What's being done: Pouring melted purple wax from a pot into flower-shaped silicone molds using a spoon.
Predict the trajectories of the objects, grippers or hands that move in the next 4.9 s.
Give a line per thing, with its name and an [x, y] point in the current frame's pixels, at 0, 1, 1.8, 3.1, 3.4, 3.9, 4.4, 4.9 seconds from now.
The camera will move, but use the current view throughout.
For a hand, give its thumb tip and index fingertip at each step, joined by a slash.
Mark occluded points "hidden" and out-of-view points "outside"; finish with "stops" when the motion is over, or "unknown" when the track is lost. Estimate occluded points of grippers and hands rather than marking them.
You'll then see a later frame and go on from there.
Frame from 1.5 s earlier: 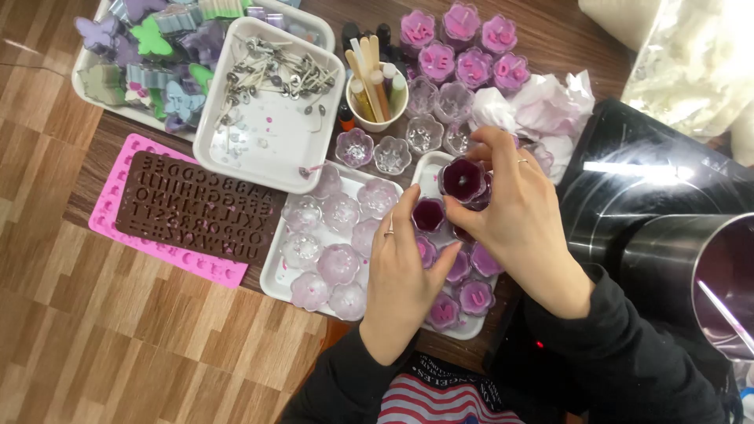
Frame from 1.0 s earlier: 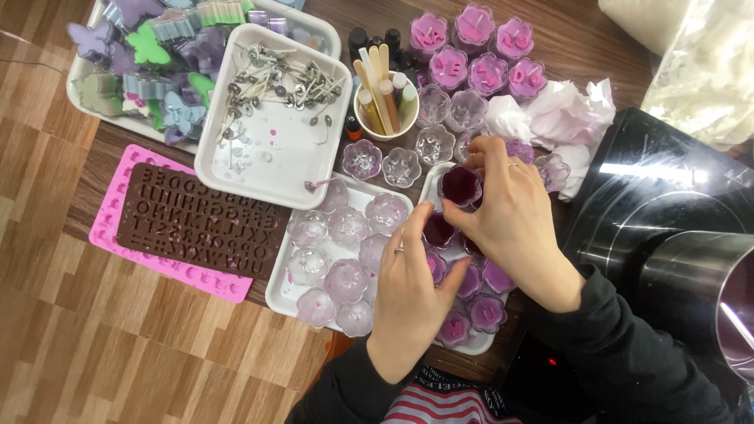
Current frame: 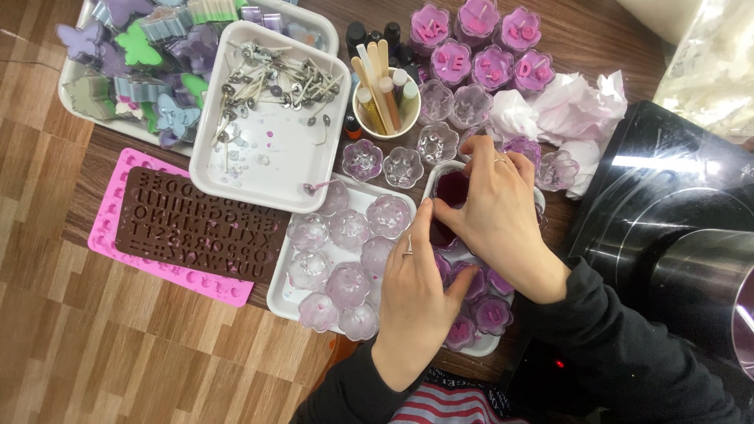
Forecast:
flower cup of dark purple wax: [452, 190] [439, 224] stops
stack of clear flower cups: [348, 284] [348, 284] [348, 284] [338, 304] [337, 305] [371, 289] [390, 235] [387, 235]
left hand: [474, 270]/[425, 202] [446, 297]/[405, 247] [440, 363]/[424, 333] [336, 345]/[286, 316] [333, 341]/[283, 308] [368, 330]/[306, 287] [400, 283]/[347, 225] [400, 285]/[338, 225]
right hand: [435, 199]/[466, 148] [517, 249]/[515, 211] [487, 335]/[481, 307] [353, 338]/[313, 303] [349, 331]/[314, 301] [375, 331]/[357, 281] [391, 266]/[382, 218] [396, 261]/[370, 206]

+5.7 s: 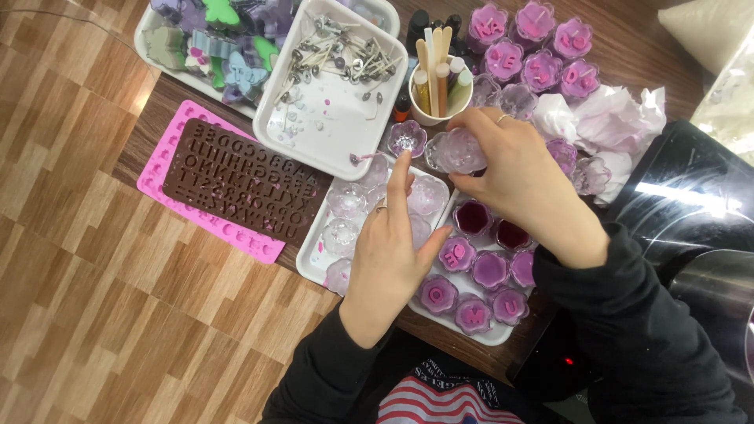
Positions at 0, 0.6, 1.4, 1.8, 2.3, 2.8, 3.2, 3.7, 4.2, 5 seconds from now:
stack of clear flower cups: [459, 151] [452, 145] [446, 121] stops
white tray of candle wicks: [331, 90] [331, 90] [331, 90] [331, 90] [331, 90] [331, 90] [331, 90] [301, 83] [296, 82] [353, 106]
left hand: [448, 231]/[400, 150] [449, 229]/[399, 153] [367, 274]/[338, 237] [325, 284]/[290, 262] [317, 278]/[263, 252] [311, 264]/[276, 230] [302, 229]/[272, 196] [299, 193]/[281, 161] [301, 176]/[285, 154] [331, 205]/[316, 179]
right hand: [451, 175]/[455, 128] [445, 173]/[445, 116] [486, 242]/[496, 189] [468, 276]/[476, 233] [460, 287]/[465, 243] [377, 254]/[376, 223] [325, 209]/[317, 187] [316, 186]/[315, 172] [316, 179]/[316, 172] [356, 225]/[364, 197]

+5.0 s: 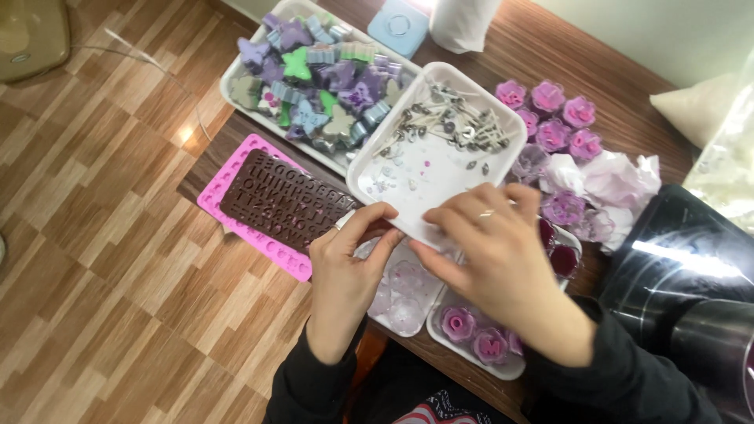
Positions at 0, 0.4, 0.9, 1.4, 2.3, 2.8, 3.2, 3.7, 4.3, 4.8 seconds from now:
white tray of candle wicks: [436, 155] [501, 201] [527, 189] [586, 94] [592, 28] [583, 36] [590, 31] [582, 46] stops
left hand: [398, 230]/[391, 208] [433, 258]/[431, 236] [445, 217]/[461, 179] [506, 84]/[521, 53] [557, 28]/outside [553, 37]/[549, 8] [568, 25]/[561, 1] [588, 118]/[586, 100] [519, 255]/[526, 206] [414, 272]/[409, 243]
right hand: [423, 247]/[435, 225] [596, 186]/[598, 166] [617, 199]/[609, 178] [657, 131]/[660, 116] [643, 68]/[644, 63] [628, 75]/[631, 75] [638, 73]/[639, 67] [624, 124]/[622, 111] [562, 255]/[560, 223] [480, 282]/[473, 259]

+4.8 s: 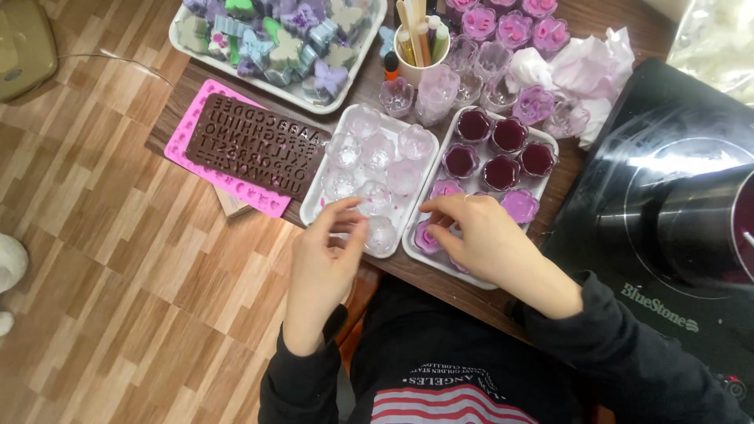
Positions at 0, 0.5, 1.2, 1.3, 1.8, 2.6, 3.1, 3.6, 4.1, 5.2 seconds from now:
white tray of empty clear cups: [370, 180] [370, 180] [370, 180] [366, 187] [351, 208] [344, 217] [345, 223] [444, 244] [503, 249] [539, 211]
white tray of wax-filled cups: [481, 196] [481, 196] [481, 196] [481, 196] [481, 196] [481, 196] [481, 196] [481, 196] [481, 196] [460, 276]
left hand: [363, 226]/[358, 200] [327, 233]/[304, 226] [328, 240]/[309, 226] [326, 242]/[313, 231] [310, 256]/[304, 254] [286, 260]/[285, 258] [268, 265]/[266, 260] [341, 239]/[344, 231] [398, 220]/[412, 214] [415, 251]/[415, 240]
right hand: [432, 229]/[424, 208] [419, 214]/[415, 194] [385, 198]/[382, 182] [385, 193]/[383, 177] [384, 170]/[381, 154] [386, 168]/[383, 149] [409, 168]/[404, 148] [534, 216]/[516, 195] [591, 252]/[578, 219] [635, 232]/[628, 198]

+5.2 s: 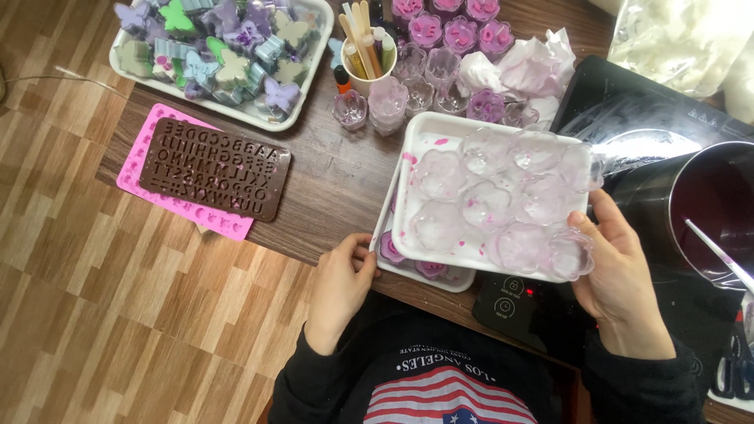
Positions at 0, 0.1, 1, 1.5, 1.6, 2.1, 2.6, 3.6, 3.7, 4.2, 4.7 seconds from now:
white tray of empty clear cups: [492, 197] [488, 198] [485, 197] [487, 198] [487, 198] [489, 198] [488, 200] [468, 201] [466, 202] [451, 205] [435, 222]
white tray of wax-filled cups: [424, 269] [424, 268] [379, 218] [365, 211] [362, 211] [351, 211] [334, 216] [302, 199] stops
left hand: [373, 251]/[373, 240] [372, 251]/[373, 240] [321, 225]/[327, 217] [287, 225]/[293, 214] [283, 223]/[290, 211] [274, 223]/[277, 217] [267, 240]/[267, 239] [239, 244]/[228, 226] [276, 229]/[265, 210] [402, 224]/[343, 170] [391, 282]/[341, 223]
right hand: [573, 214]/[566, 179] [567, 214]/[561, 182] [563, 213]/[556, 180] [567, 214]/[560, 182] [566, 212]/[559, 182] [565, 214]/[560, 180] [564, 216]/[560, 180] [543, 206]/[537, 173] [542, 206]/[536, 171] [536, 200]/[531, 168] [511, 190]/[501, 166]

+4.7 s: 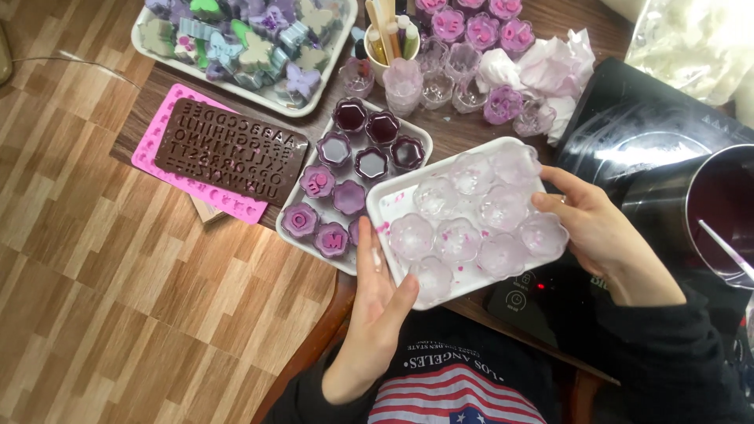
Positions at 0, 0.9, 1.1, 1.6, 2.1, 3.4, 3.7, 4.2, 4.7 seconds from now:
white tray of empty clear cups: [463, 223] [459, 223] [462, 220] [459, 215] [463, 211] [461, 219] [459, 222] [453, 223] [446, 219]
left hand: [415, 280]/[365, 217] [423, 323]/[386, 254] [430, 324]/[395, 255] [437, 300]/[404, 248] [444, 289]/[413, 245] [384, 289]/[377, 290] [393, 284]/[383, 284] [396, 276]/[386, 274] [424, 275]/[405, 245]
right hand: [536, 196]/[525, 171] [492, 167]/[480, 156] [489, 164]/[478, 155] [488, 161]/[481, 149] [490, 159]/[484, 147] [498, 163]/[488, 150] [501, 167]/[484, 152] [489, 166]/[476, 155] [472, 183]/[465, 158]

